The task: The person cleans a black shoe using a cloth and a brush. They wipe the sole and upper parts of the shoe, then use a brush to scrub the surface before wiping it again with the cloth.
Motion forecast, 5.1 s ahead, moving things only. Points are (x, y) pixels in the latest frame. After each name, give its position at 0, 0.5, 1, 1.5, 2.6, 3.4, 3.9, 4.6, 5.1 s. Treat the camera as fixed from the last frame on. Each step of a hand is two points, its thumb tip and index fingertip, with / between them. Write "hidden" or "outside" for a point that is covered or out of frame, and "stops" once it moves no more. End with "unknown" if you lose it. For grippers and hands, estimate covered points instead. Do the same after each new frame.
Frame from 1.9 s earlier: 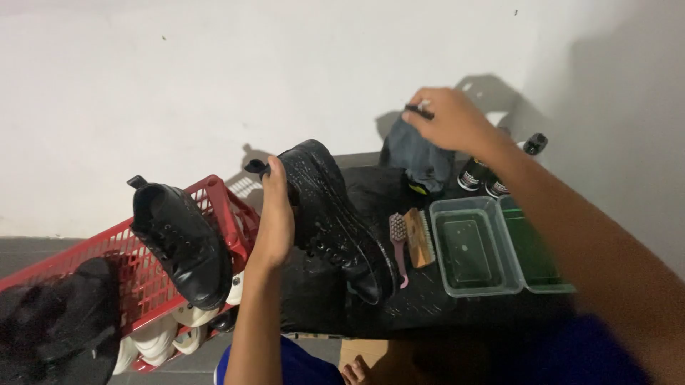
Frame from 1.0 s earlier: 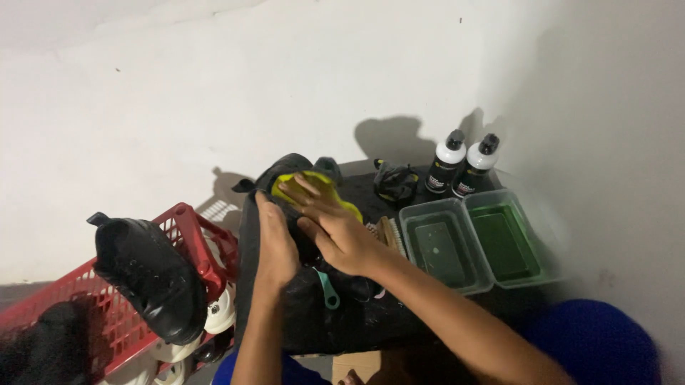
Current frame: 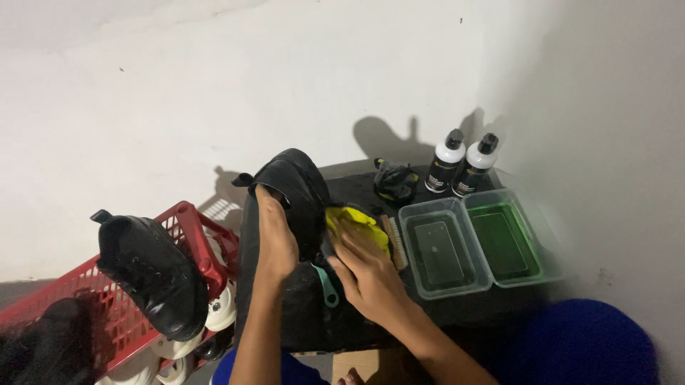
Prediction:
black leather shoe: (305, 212) (314, 214) (312, 197) (315, 197) (311, 193) (313, 202) (312, 214) (303, 192) (310, 201)
gray and yellow cloth: (355, 228) (344, 158) (356, 217) (367, 243) (351, 169) (378, 163) (341, 211) (372, 232) (339, 154)
left hand: (269, 199)/(267, 164) (288, 209)/(284, 175) (301, 205)/(290, 178) (311, 195)/(295, 178) (291, 177)/(293, 166) (281, 169)/(293, 177) (281, 171)/(291, 196) (270, 171)/(288, 193) (282, 167)/(287, 189)
right hand: (331, 260)/(328, 228) (300, 164)/(292, 128) (347, 227)/(337, 202) (355, 268)/(351, 235) (370, 127)/(377, 119) (381, 114)/(356, 130) (338, 177)/(345, 182) (375, 211)/(380, 208) (343, 129)/(346, 121)

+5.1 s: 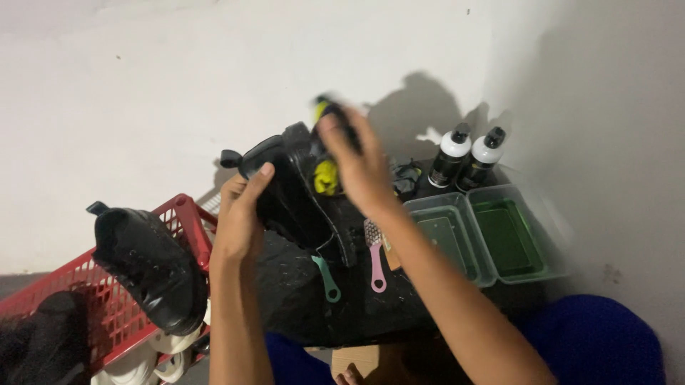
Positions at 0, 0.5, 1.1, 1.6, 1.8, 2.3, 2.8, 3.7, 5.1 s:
black leather shoe: (301, 195) (288, 194) (296, 199) (290, 201) (289, 202) (288, 206) (284, 206) (285, 213) (298, 206)
gray and yellow cloth: (331, 148) (333, 222) (353, 202) (324, 186) (330, 209) (349, 245) (348, 254) (291, 165) (351, 187)
left hand: (273, 160)/(278, 183) (255, 163)/(259, 185) (252, 157)/(256, 188) (248, 158)/(251, 188) (252, 159)/(254, 189) (240, 160)/(246, 191) (229, 164)/(237, 194) (261, 158)/(262, 195) (272, 161)/(268, 198)
right hand: (334, 122)/(338, 114) (328, 194)/(326, 197) (348, 181)/(339, 187) (314, 166)/(307, 155) (327, 188)/(321, 183) (348, 235)/(343, 223) (351, 230)/(346, 222) (262, 157)/(260, 149) (331, 172)/(343, 144)

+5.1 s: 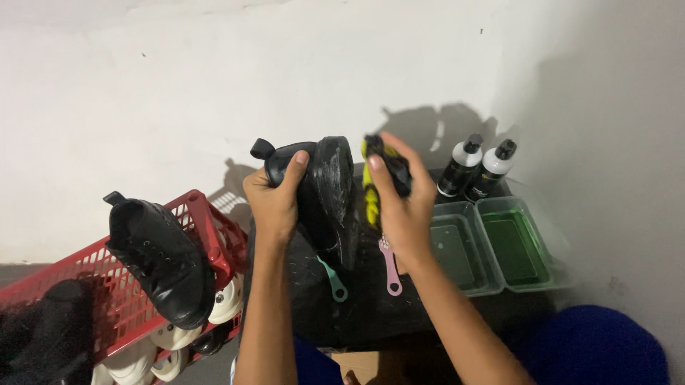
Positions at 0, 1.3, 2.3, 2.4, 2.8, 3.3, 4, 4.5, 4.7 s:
black leather shoe: (324, 200) (322, 202) (321, 203) (318, 202) (315, 199) (319, 198) (318, 198) stops
gray and yellow cloth: (382, 180) (364, 144) (358, 147) (353, 164) (355, 196) (377, 164) (372, 176) (352, 220) (365, 233)
left hand: (303, 156)/(296, 190) (294, 155)/(288, 191) (302, 156)/(292, 195) (297, 158)/(290, 193) (291, 154)/(285, 190) (294, 153)/(287, 188) (292, 154)/(285, 189) (285, 151)/(280, 188) (280, 152)/(275, 185)
right hand: (366, 164)/(376, 141) (353, 158)/(376, 116) (339, 146)/(344, 131) (342, 160)/(337, 146) (343, 203)/(344, 181) (356, 167)/(360, 150) (365, 185)/(363, 167) (347, 233)/(342, 210) (356, 239)/(352, 222)

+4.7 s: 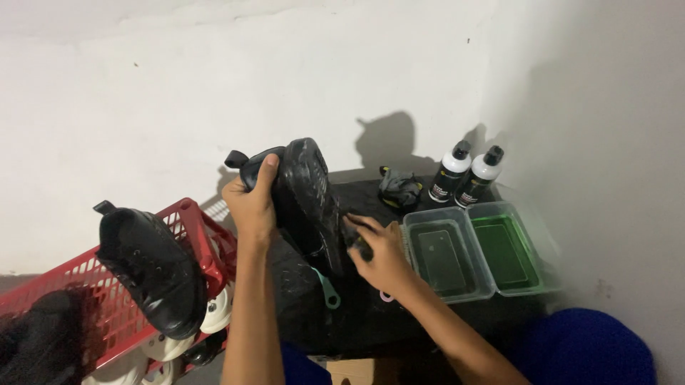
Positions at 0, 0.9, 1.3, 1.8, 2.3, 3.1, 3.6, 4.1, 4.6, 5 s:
black leather shoe: (305, 203) (301, 205) (296, 205) (292, 203) (296, 203) (291, 204) stops
gray and yellow cloth: (356, 238) (352, 259) (343, 230) (344, 278) (362, 263) (351, 246) (366, 251) (347, 247) (362, 248) (339, 218)
left hand: (271, 159)/(267, 192) (263, 160)/(261, 197) (268, 160)/(266, 193) (247, 159)/(256, 162) (248, 159)/(257, 160) (242, 153)/(249, 181) (228, 157)/(237, 184) (227, 159)/(236, 184) (227, 165)/(234, 188) (231, 160)/(238, 185)
right hand: (348, 245)/(343, 228) (345, 262)/(337, 234) (338, 243)/(328, 209) (341, 285)/(335, 253) (358, 277)/(350, 255) (343, 263)/(342, 234) (355, 270)/(349, 255) (347, 256)/(340, 227) (356, 266)/(352, 255) (344, 234)/(335, 208)

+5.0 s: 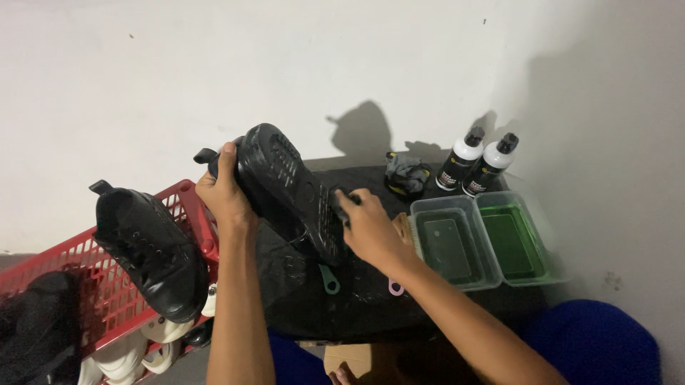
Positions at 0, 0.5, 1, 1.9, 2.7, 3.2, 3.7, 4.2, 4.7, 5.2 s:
black leather shoe: (289, 192) (286, 192) (287, 192) (288, 189) (282, 190) (282, 192) (275, 191) (279, 192) (285, 192) (289, 189)
gray and yellow cloth: (344, 206) (368, 231) (348, 207) (347, 196) (334, 188) (348, 220) (366, 241) (338, 213) (335, 148) (323, 171)
left hand: (231, 142)/(238, 168) (224, 148)/(231, 173) (227, 150)/(234, 176) (231, 145)/(238, 169) (228, 137)/(236, 165) (223, 149)/(232, 175) (216, 145)/(223, 174) (222, 145)/(230, 171) (235, 142)/(241, 170) (251, 139)/(253, 172)
right hand: (348, 223)/(339, 195) (359, 253)/(352, 236) (355, 226)/(337, 197) (352, 218)/(344, 179) (338, 206)/(324, 176) (354, 229)/(341, 207) (353, 260)/(342, 235) (346, 228)/(334, 200) (339, 169)/(321, 141) (333, 196)/(310, 163)

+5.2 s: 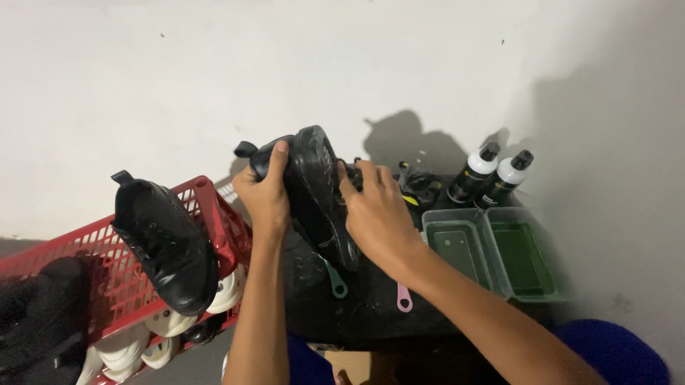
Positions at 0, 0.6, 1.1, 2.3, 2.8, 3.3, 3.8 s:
black leather shoe: (316, 196) (316, 194) (320, 197) (319, 196) (332, 193) (344, 193) (360, 190)
gray and yellow cloth: (352, 180) (356, 198) (356, 159) (367, 221) (372, 217) (380, 205) (389, 204)
left hand: (283, 144)/(283, 176) (292, 142)/(291, 177) (295, 145)/(293, 180) (292, 141)/(293, 178) (309, 144)/(305, 183) (329, 148)/(321, 185) (349, 149)/(341, 184)
right hand: (360, 205)/(341, 171) (356, 221)/(345, 186) (356, 187)/(341, 146) (368, 239)/(369, 203) (372, 240)/(365, 214) (374, 224)/(362, 201) (374, 218)/(370, 201)

